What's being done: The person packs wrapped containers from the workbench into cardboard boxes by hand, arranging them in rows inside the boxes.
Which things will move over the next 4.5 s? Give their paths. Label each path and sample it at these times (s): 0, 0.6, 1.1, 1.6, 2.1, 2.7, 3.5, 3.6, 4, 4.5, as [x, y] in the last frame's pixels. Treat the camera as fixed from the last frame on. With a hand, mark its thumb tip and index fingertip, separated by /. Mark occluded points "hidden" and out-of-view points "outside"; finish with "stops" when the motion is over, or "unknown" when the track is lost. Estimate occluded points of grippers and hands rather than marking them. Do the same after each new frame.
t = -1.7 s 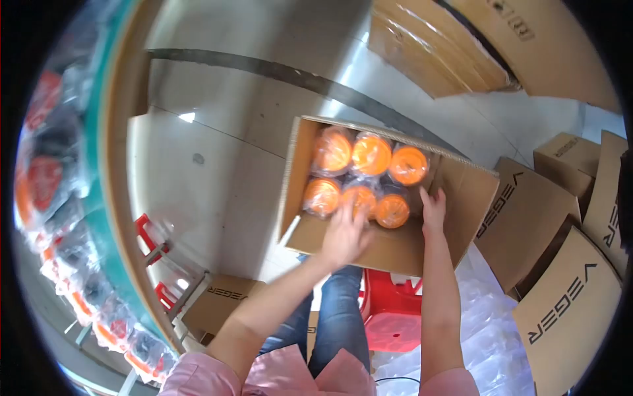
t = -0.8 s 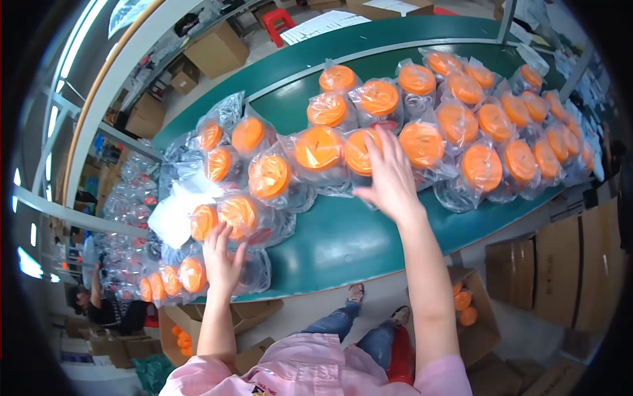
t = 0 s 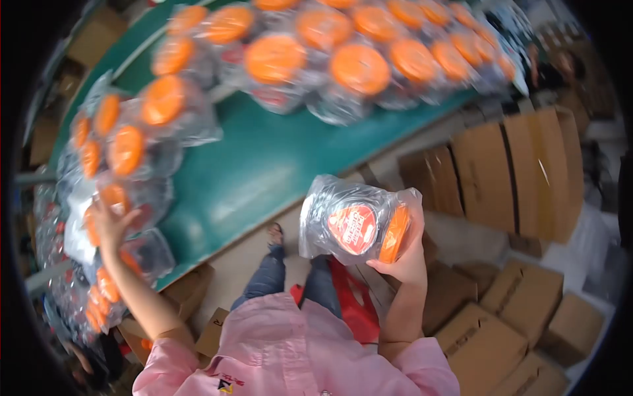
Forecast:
wrapped container with orange lid: [358, 224] [418, 262] [405, 246] stops
wrapped container with orange lid: [133, 204] [160, 234] [365, 248] [376, 251] [403, 261] [415, 256] [390, 258] [393, 258] [392, 259] [389, 261]
left hand: [132, 212]/[104, 187] [142, 247]/[107, 213] [353, 272]/[361, 232] [363, 273]/[376, 241] [399, 278]/[417, 272] [407, 268]/[415, 273] [385, 270]/[389, 272] [385, 270]/[389, 272] [375, 254]/[386, 247] [374, 255]/[386, 243]
right hand: [370, 260]/[405, 202] [413, 271]/[435, 257] [399, 250]/[415, 239] [398, 248]/[414, 238] [400, 265]/[406, 256] [399, 280]/[401, 278] [402, 276]/[407, 272] [401, 273]/[405, 269] [385, 254]/[384, 251] [381, 265]/[386, 253]

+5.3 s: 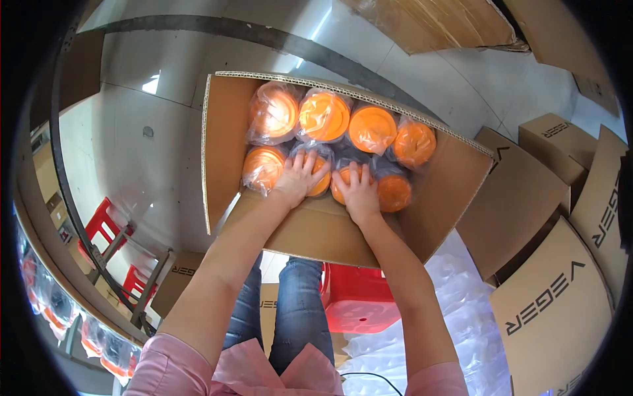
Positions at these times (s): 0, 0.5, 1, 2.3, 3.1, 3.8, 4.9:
open cardboard box of containers: [338, 168] [338, 168] [338, 168] [338, 168] [338, 168] [286, 123] [148, 30]
wrapped container with orange lid: [413, 144] [413, 144] [413, 144] [413, 144] [413, 144] [377, 128] hidden
wrapped container with orange lid: [393, 191] [393, 191] [393, 191] [393, 191] [393, 191] [342, 177] hidden
left hand: [310, 180]/[326, 160] [309, 156]/[325, 124] [277, 275]/[276, 255] [247, 329]/[237, 312] [218, 255]/[206, 241] [165, 94]/[164, 98] [182, 313]/[179, 292]
right hand: [346, 188]/[337, 167] [355, 185]/[359, 150] [297, 165]/[286, 136] [285, 138]/[274, 109] [403, 215]/[457, 202] [371, 230]/[376, 202] unknown

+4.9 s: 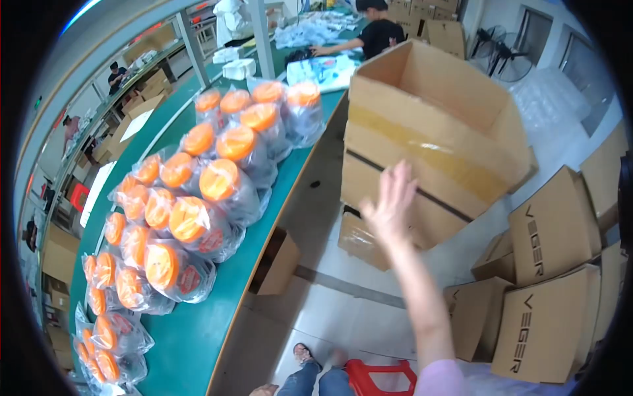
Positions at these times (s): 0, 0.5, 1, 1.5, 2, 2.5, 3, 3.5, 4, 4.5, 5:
open VEGER cardboard box: [544, 327] [544, 327] [544, 327] [535, 338] [353, 308] [339, 316] [320, 341] stops
wrapped container with orange lid: [143, 290] [143, 290] [143, 290] [143, 290] [143, 290] [143, 290] [143, 290] [156, 296] [166, 364] [167, 359] [183, 372]
wrapped container with orange lid: [178, 271] [178, 271] [178, 271] [178, 271] [178, 271] [178, 271] [178, 271] [179, 292] [177, 344] [170, 338] [196, 338]
left hand: [281, 393]/[280, 384] outside outside outside outside outside [135, 333]/[118, 307] [139, 326]/[125, 290] [157, 385]/[128, 366] [163, 392]/[125, 362] [176, 393]/[144, 362]
right hand: [369, 202]/[381, 172] [436, 244]/[453, 217] [555, 360]/[574, 352] outside [378, 358]/[375, 354] [353, 360]/[353, 350] [175, 278]/[145, 259] [182, 304]/[150, 275] [175, 359]/[144, 329] [176, 347]/[136, 328] [208, 351]/[167, 329]

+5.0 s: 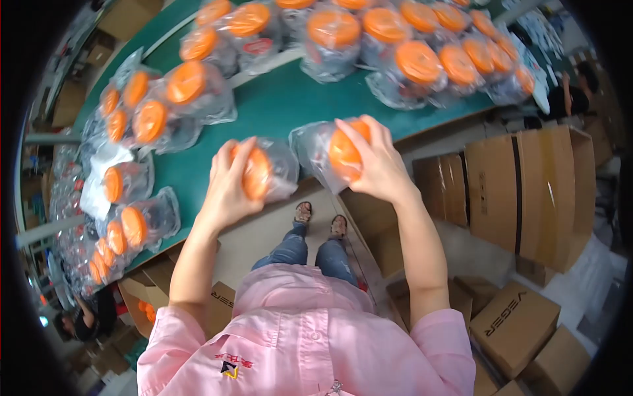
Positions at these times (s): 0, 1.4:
wrapped container with orange lid: [262, 171] [363, 181]
wrapped container with orange lid: [334, 152] [375, 207]
left hand: [261, 197]/[258, 143] [369, 187]/[368, 172]
right hand: [355, 177]/[342, 130] [379, 208]/[378, 200]

